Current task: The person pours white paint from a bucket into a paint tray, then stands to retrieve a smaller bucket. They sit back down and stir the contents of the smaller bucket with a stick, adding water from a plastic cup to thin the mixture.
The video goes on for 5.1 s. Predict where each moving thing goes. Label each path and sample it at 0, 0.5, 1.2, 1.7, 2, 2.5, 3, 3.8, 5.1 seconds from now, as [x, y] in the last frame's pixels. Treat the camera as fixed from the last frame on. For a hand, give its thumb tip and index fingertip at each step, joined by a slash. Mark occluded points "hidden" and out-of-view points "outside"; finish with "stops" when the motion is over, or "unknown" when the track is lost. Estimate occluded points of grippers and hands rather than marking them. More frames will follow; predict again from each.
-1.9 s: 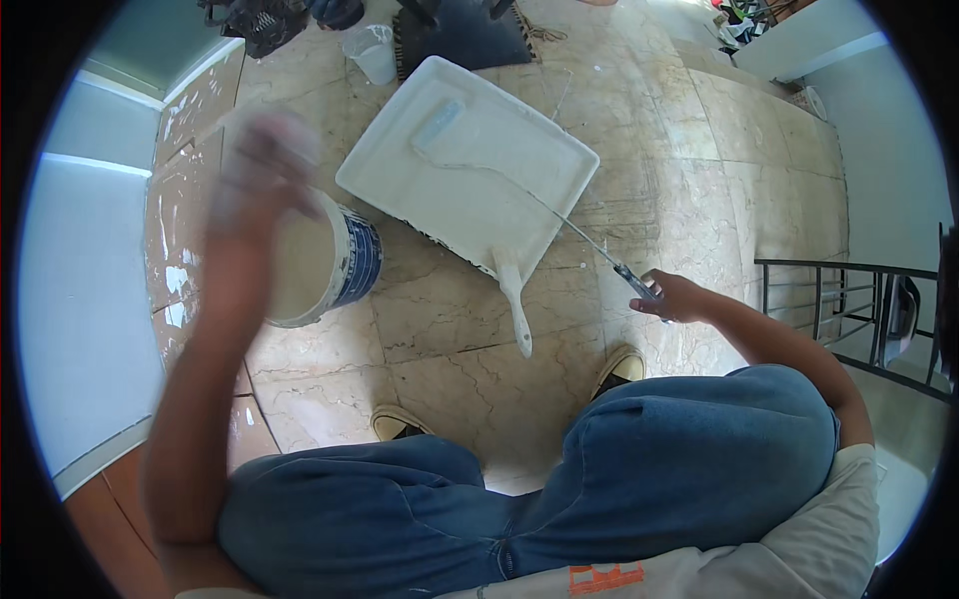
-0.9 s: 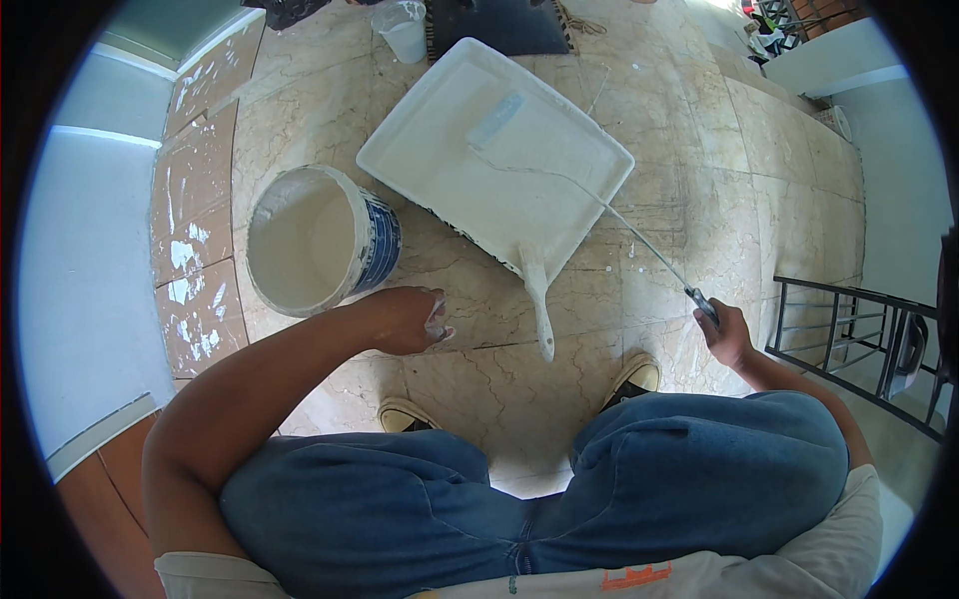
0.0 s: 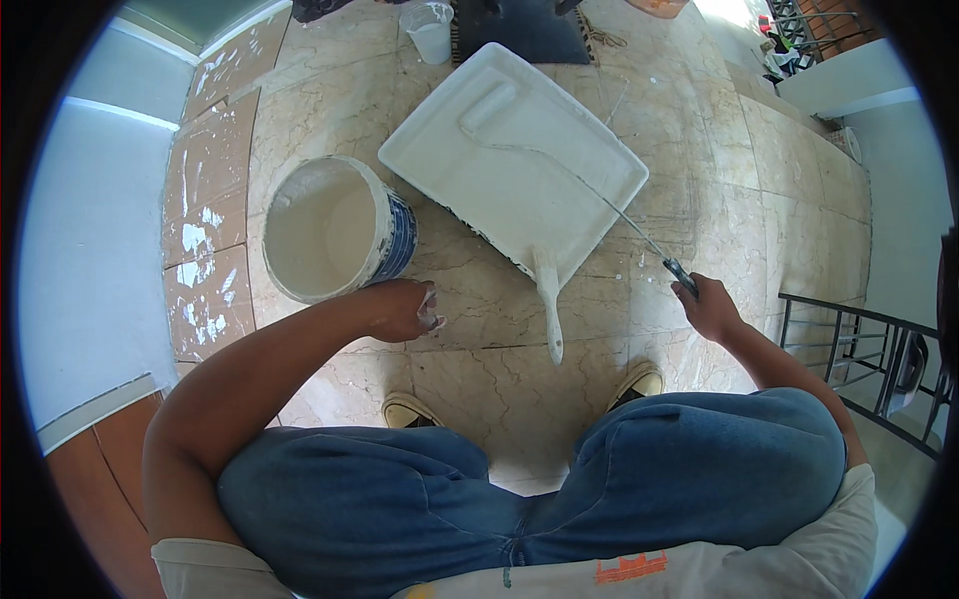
long-handled paint roller: [572, 174] [578, 180] [615, 218] [575, 181] [600, 196] [620, 218] [595, 189] [582, 176] [566, 196]
right hand: [674, 286]/[690, 300] [685, 294]/[699, 306] [711, 340]/[722, 350] [680, 296]/[695, 308] [705, 317]/[718, 328] [711, 331]/[722, 340] [703, 305]/[717, 316] [692, 283]/[708, 295] [682, 298]/[700, 311]

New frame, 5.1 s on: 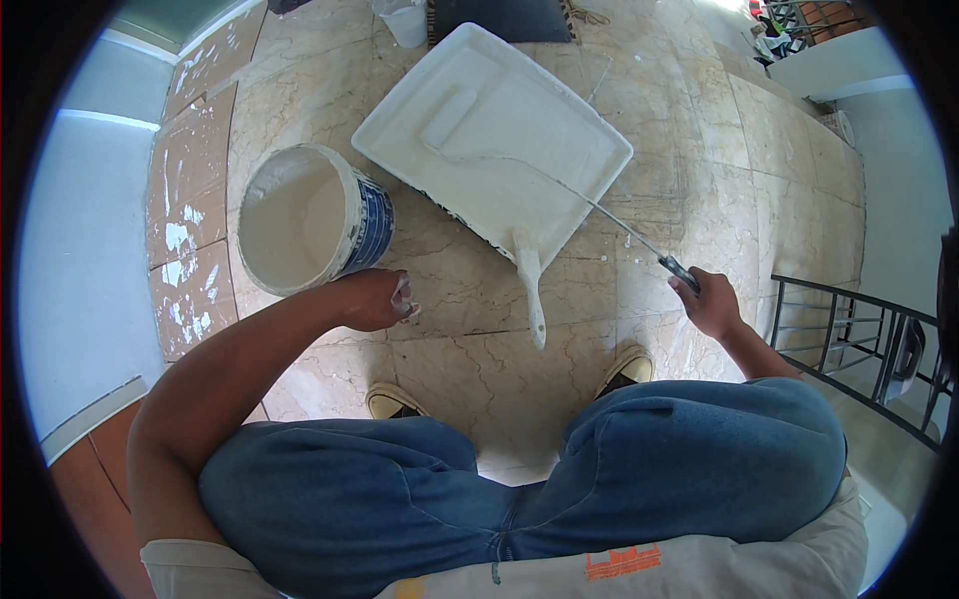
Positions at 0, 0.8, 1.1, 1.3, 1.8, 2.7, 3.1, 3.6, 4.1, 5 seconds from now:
long-handled paint roller: [550, 177] [612, 179] [567, 146] [577, 173] [585, 208] stops
white paint bucket with blue and red label: [315, 220] [315, 220] [315, 220] [315, 220] [315, 220] [311, 216] [312, 215] [327, 212] [302, 157] [374, 113]
left hand: [417, 312]/[398, 298] [422, 311]/[405, 295] [417, 312]/[399, 295] [425, 316]/[409, 300] [437, 308]/[420, 297] [239, 194]/[252, 200] [242, 191]/[256, 192] [259, 189]/[266, 189] [238, 143]/[239, 128] [355, 79]/[327, 71]
right hand: [671, 280]/[691, 294] [714, 295]/[727, 309] [683, 256]/[702, 272] [692, 282]/[708, 297] [687, 306]/[704, 318] [679, 304]/[690, 290] stops

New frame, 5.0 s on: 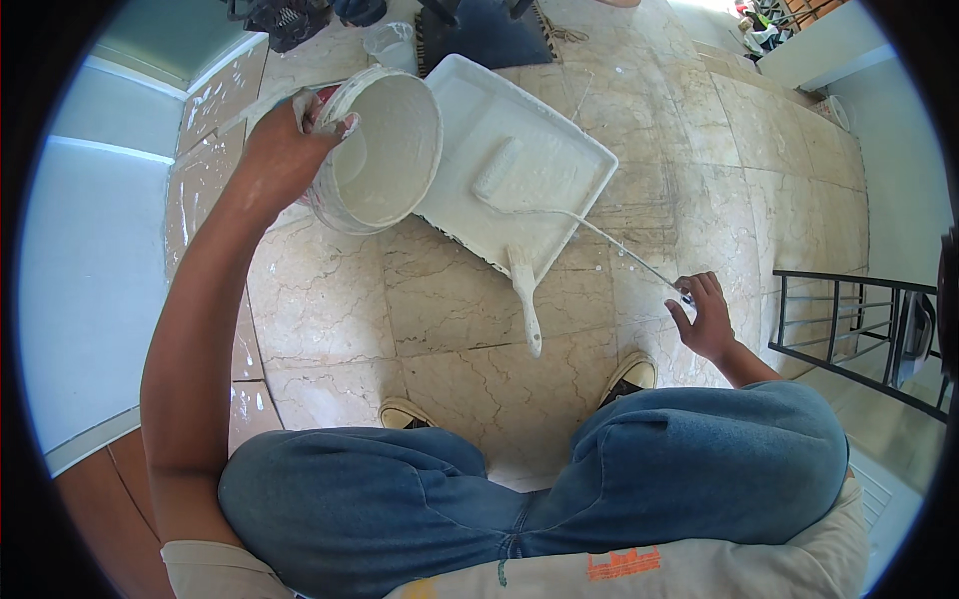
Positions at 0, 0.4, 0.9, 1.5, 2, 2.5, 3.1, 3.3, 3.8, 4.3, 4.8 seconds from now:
white paint bucket with blue and red label: [364, 150] [358, 126] [372, 119] stops
left hand: [346, 120]/[323, 114] [377, 130]/[343, 106] [403, 147]/[376, 112] [408, 156]/[374, 122] [407, 159]/[371, 132] [407, 164]/[368, 126] [408, 162]/[374, 136] [412, 163]/[373, 132] [410, 163]/[375, 136] stops
right hand: [671, 303]/[679, 287] [671, 307]/[678, 293] [673, 307]/[678, 296] [673, 309]/[679, 302] [673, 308]/[679, 302] [673, 308]/[678, 302] [676, 304]/[681, 294] [679, 295]/[687, 273] [683, 279]/[687, 281] [684, 262]/[688, 266] [677, 279]/[681, 281]

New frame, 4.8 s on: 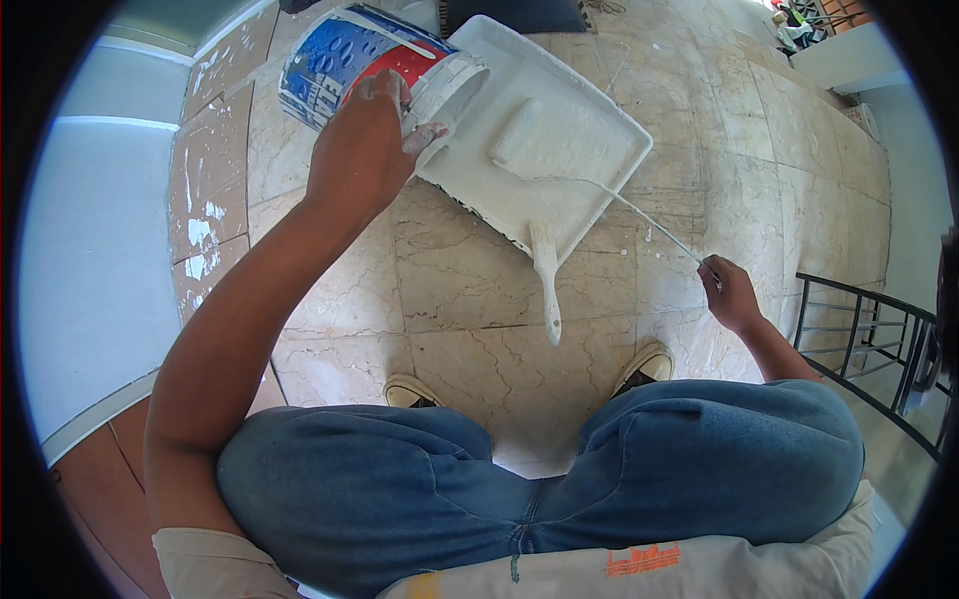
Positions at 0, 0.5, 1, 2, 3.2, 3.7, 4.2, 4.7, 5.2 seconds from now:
white paint bucket with blue and red label: [384, 82] [378, 79] [363, 77] [377, 94] [379, 82] [379, 73] [374, 73] [373, 84] [380, 81]
left hand: [438, 129]/[395, 101] [441, 129]/[397, 107] [445, 129]/[392, 93] [333, 108]/[363, 119] [352, 94]/[355, 86] [348, 89]/[343, 72] [342, 92]/[314, 70] [326, 92]/[307, 65] [317, 91]/[302, 63]
right hand: [703, 271]/[706, 274] [723, 235]/[730, 207] [384, 68]/[450, 14] [384, 82]/[437, 29] [411, 51]/outside [409, 36]/outside [400, 42]/outside [395, 45]/outside [392, 47]/outside

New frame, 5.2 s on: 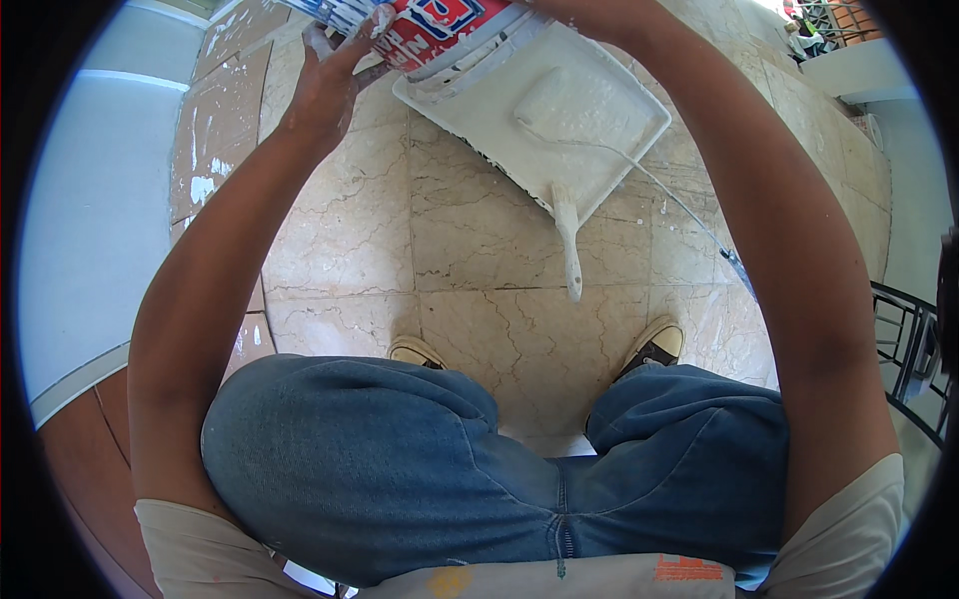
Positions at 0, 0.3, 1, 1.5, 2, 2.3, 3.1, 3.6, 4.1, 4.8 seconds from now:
white paint bucket with blue and red label: [432, 21] [439, 21] [444, 31] outside outside [462, 1] [442, 19] [442, 29] [426, 46] [449, 42]
left hand: [370, 21]/[346, 6] [370, 22]/outside [390, 17]/outside [352, 30]/[323, 4] [368, 55]/[305, 12] [397, 84]/[335, 28] [400, 12]/[382, 12] outside/[391, 25] [325, 0]/[381, 12] outside
right hand: outside outside outside [462, 22]/outside [473, 50]/outside [499, 81]/outside outside outside [441, 6]/outside outside

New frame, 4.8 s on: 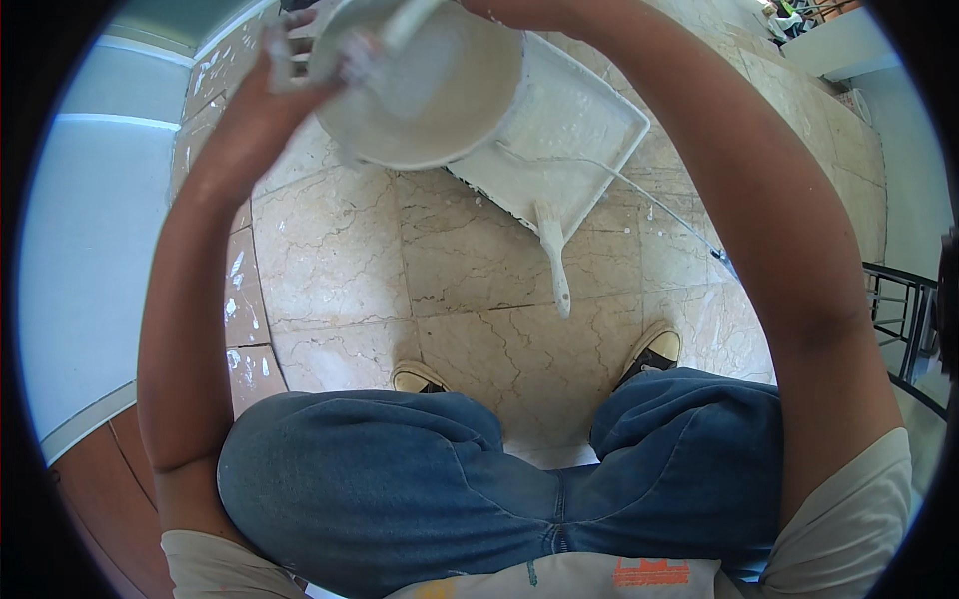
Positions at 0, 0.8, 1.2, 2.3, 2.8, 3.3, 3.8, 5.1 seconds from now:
white paint bucket with blue and red label: [420, 78] [443, 86] [464, 74] [460, 65] [483, 111] [466, 128] [462, 134] [476, 122]
white paintbrush: [553, 253] [553, 253] [553, 253] [586, 197] hidden hidden hidden hidden
left hand: [356, 45]/[315, 20] [331, 68]/[338, 49] [361, 74]/[351, 41] [397, 54]/[384, 7] [449, 63]/[427, 15] [407, 73]/[388, 37] [399, 76]/[386, 39] [428, 58]/[410, 18]
right hand: outside [483, 8]/[503, 13] [493, 0]/[494, 2] [618, 228]/[622, 216] [478, 79]/[479, 66] [489, 119]/[481, 106] [499, 137]/[496, 128] [488, 85]/[483, 75]

